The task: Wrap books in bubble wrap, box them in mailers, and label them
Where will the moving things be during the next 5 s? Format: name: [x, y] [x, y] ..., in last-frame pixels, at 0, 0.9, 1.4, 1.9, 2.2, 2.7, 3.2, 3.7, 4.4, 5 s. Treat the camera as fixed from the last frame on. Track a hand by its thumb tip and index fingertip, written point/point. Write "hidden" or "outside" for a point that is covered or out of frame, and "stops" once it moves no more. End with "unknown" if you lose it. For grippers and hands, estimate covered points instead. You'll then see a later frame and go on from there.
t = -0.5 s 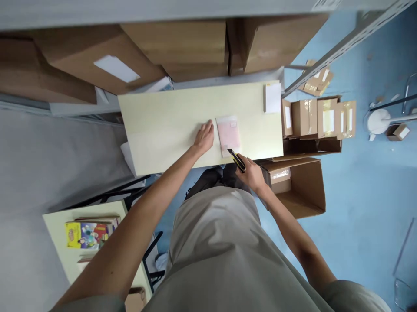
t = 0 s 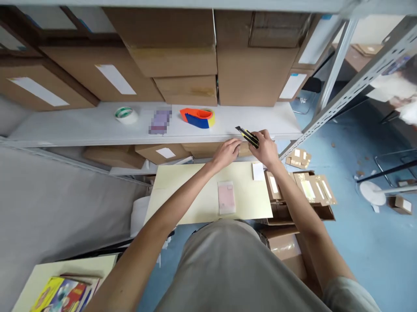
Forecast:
yellow and black utility knife: [249, 137] [247, 127] stops
pink book in bubble wrap: [226, 197] [226, 197] [229, 196] [201, 180] [174, 165] [138, 166] [158, 153] [169, 162] [163, 157] [159, 167]
left hand: [237, 147]/[244, 143] [220, 186]/[222, 183] unknown
right hand: [250, 144]/[251, 135] [242, 151]/[240, 150] [234, 196]/[235, 194] unknown

